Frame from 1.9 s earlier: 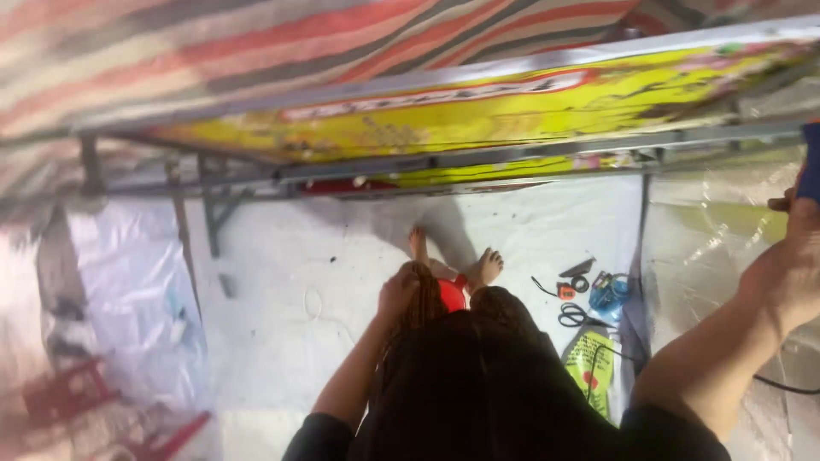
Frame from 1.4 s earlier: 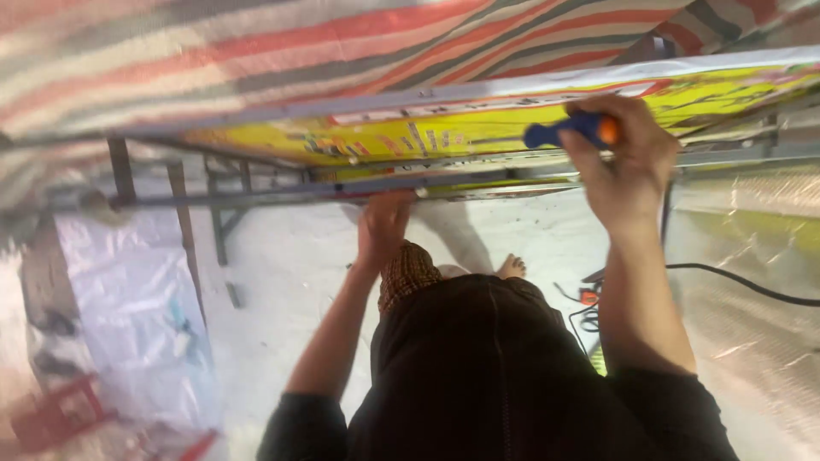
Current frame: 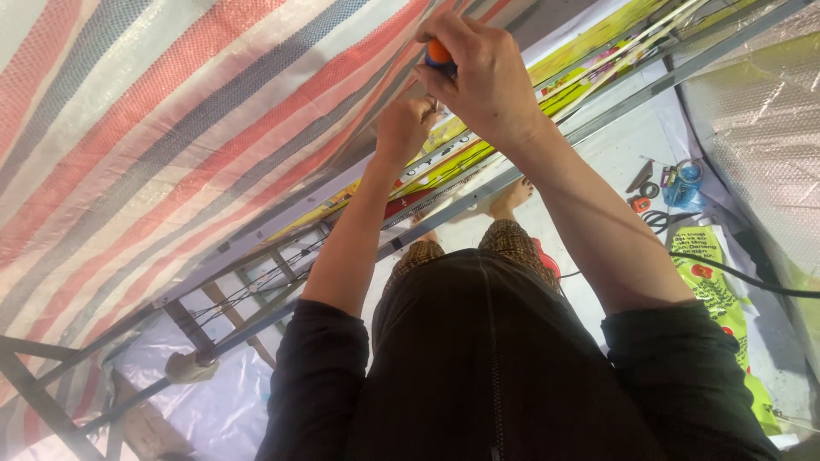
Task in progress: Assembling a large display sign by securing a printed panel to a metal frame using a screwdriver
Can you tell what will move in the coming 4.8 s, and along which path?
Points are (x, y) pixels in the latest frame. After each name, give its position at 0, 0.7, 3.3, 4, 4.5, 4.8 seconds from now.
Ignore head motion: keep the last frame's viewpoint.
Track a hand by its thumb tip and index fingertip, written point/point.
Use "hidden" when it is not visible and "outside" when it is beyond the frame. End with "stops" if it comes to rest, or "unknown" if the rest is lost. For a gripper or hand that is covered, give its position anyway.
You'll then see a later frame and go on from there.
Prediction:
blue and orange screwdriver: (439, 64) (450, 77) hidden (205, 421) (57, 402) (25, 407)
left hand: (437, 116)/(434, 115) (433, 129)/(437, 103) (277, 370)/(245, 354) (168, 411)/(138, 400) (141, 425)/(132, 417) (98, 369)/(89, 353)
right hand: (417, 71)/(424, 42) (440, 92)/(435, 57) unknown

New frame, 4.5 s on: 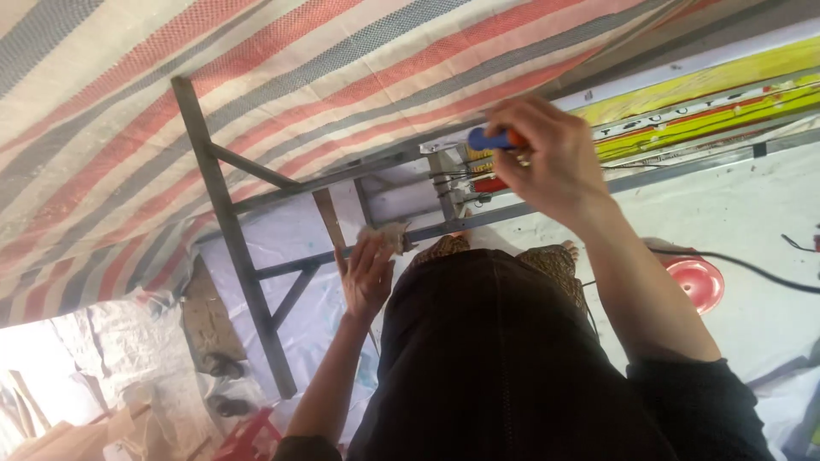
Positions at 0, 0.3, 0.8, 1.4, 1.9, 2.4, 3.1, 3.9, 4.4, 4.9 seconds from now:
blue and orange screwdriver: (484, 138) (462, 131) (455, 109) (458, 105) (455, 101) (457, 119) (452, 123) stops
left hand: (393, 257)/(393, 244) (409, 171)/(414, 148) (431, 145)/(431, 146) (431, 149)/(425, 151) (434, 153)/(428, 147) (422, 179)/(435, 149) (419, 179)/(432, 155) stops
right hand: (500, 146)/(491, 136) (471, 142)/(463, 126) (453, 117)/(451, 94) (456, 114)/(455, 87) (438, 118)/(461, 92) (452, 124)/(460, 109) (456, 138)/(457, 116) (454, 138)/(465, 125) (461, 140)/(457, 125) (457, 135)/(461, 127)

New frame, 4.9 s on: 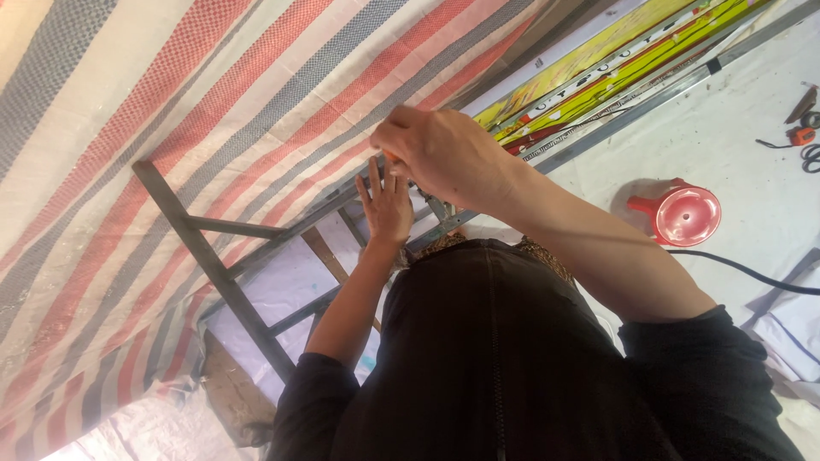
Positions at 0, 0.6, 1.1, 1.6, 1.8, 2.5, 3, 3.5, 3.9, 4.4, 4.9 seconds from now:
blue and orange screwdriver: (391, 159) (450, 165) (437, 177) (437, 163) (451, 160) (568, 184) (668, 285) (724, 328) (720, 333) (718, 333) (733, 319)
left hand: (401, 192)/(402, 162) (419, 210)/(409, 155) (413, 210)/(413, 162) (407, 210)/(408, 164) (407, 211)/(410, 166) (424, 208)/(437, 156) (525, 185)/(537, 144) (541, 170)/(550, 144) (578, 154)/(584, 119) (611, 147)/(620, 115) (589, 204)/(583, 182)
right hand: (399, 164)/(399, 156) (452, 180)/(445, 155) (427, 194)/(435, 176) (425, 173)/(435, 151) (445, 170)/(450, 145) (557, 197)/(576, 175) (649, 291)/(671, 276) (709, 334)/(727, 321) (705, 337)/(725, 325) (702, 334)/(722, 322) (718, 322)/(737, 312)

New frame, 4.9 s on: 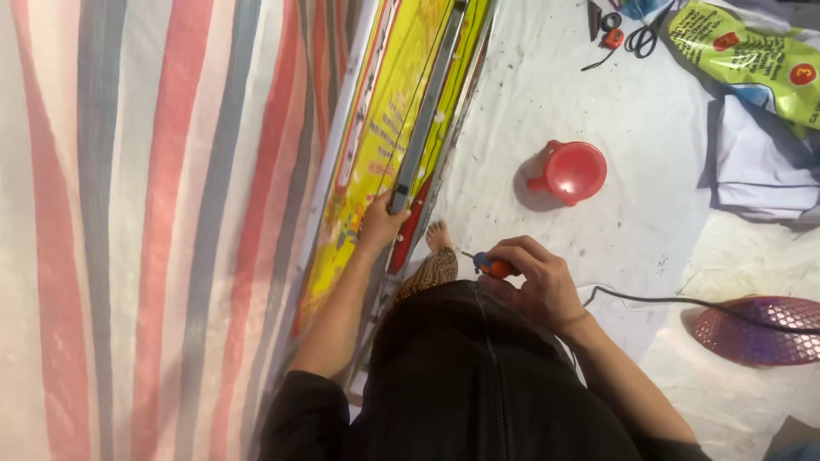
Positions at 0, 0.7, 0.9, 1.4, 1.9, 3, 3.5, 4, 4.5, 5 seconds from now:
blue and orange screwdriver: (487, 264) (523, 188) (516, 146) (471, 140) (441, 178) (443, 195) (443, 161) outside outside outside
left hand: (409, 211)/(398, 196) (438, 201)/(420, 175) (467, 184)/(448, 154) (501, 156)/(468, 134) (490, 163)/(460, 152) (476, 173)/(457, 155) (481, 177)/(455, 154) (524, 83)/(492, 46) (525, 44)/(508, 34) (519, 67)/(505, 60)
right hand: (479, 275)/(484, 256) (522, 204)/(534, 177) (513, 156)/(524, 123) (464, 152)/(453, 133) (440, 191)/(422, 178) (450, 203)/(430, 203) (450, 172)/(430, 156) outside outside outside

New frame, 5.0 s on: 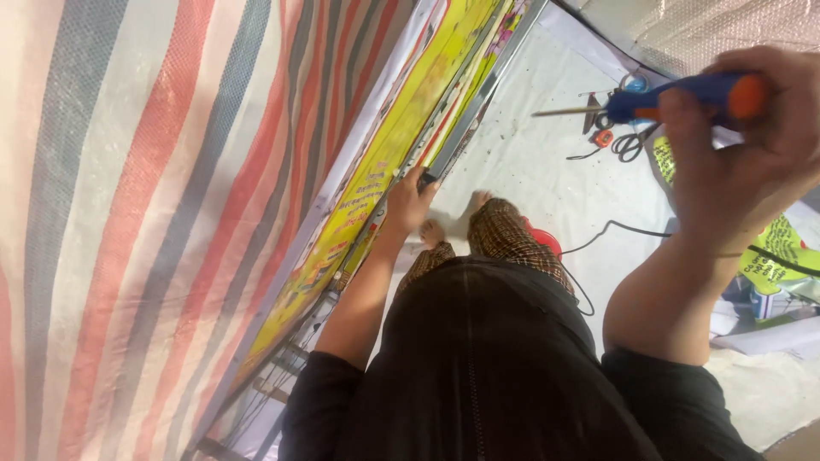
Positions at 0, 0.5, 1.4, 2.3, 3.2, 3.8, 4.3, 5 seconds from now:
blue and orange screwdriver: (630, 106) (779, 18) outside (570, 58) (574, 55) (605, 27) outside outside
left hand: (435, 185)/(427, 175) (471, 184)/(458, 156) (538, 132)/(520, 101) (531, 23)/(514, 6) (535, 12)/outside (539, 5)/(512, 11) (544, 4)/(514, 16) outside
right hand: (675, 91)/(734, 63) outside outside outside outside outside outside outside

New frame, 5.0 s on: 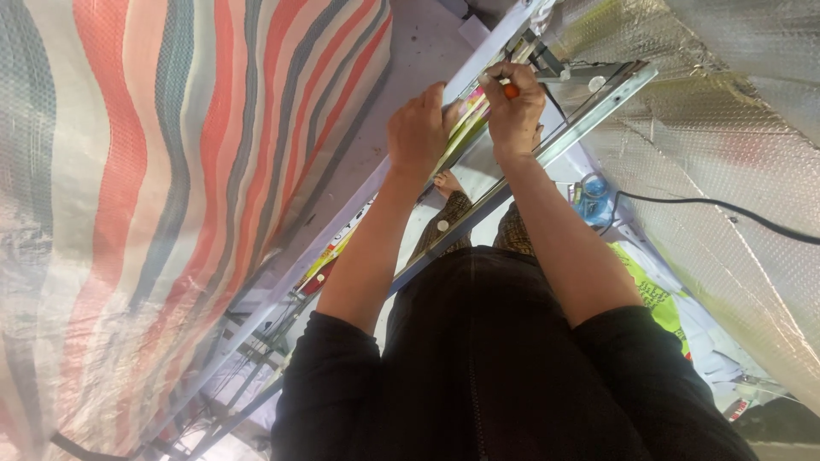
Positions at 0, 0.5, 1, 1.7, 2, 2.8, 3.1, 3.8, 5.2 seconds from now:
blue and orange screwdriver: (507, 97) (506, 97) (542, 105) (529, 1) outside (493, 47) (509, 16) outside (472, 9)
left hand: (459, 105)/(437, 90) (468, 96)/(454, 75) (470, 94)/(446, 97) (492, 78)/(458, 47) (485, 125)/(470, 84) (465, 99)/(440, 111) (458, 97)/(430, 124) (481, 110)/(462, 70) (475, 109)/(472, 59)
right hand: (482, 80)/(487, 74) (482, 85)/(485, 77) (538, 58)/(548, 44) unknown

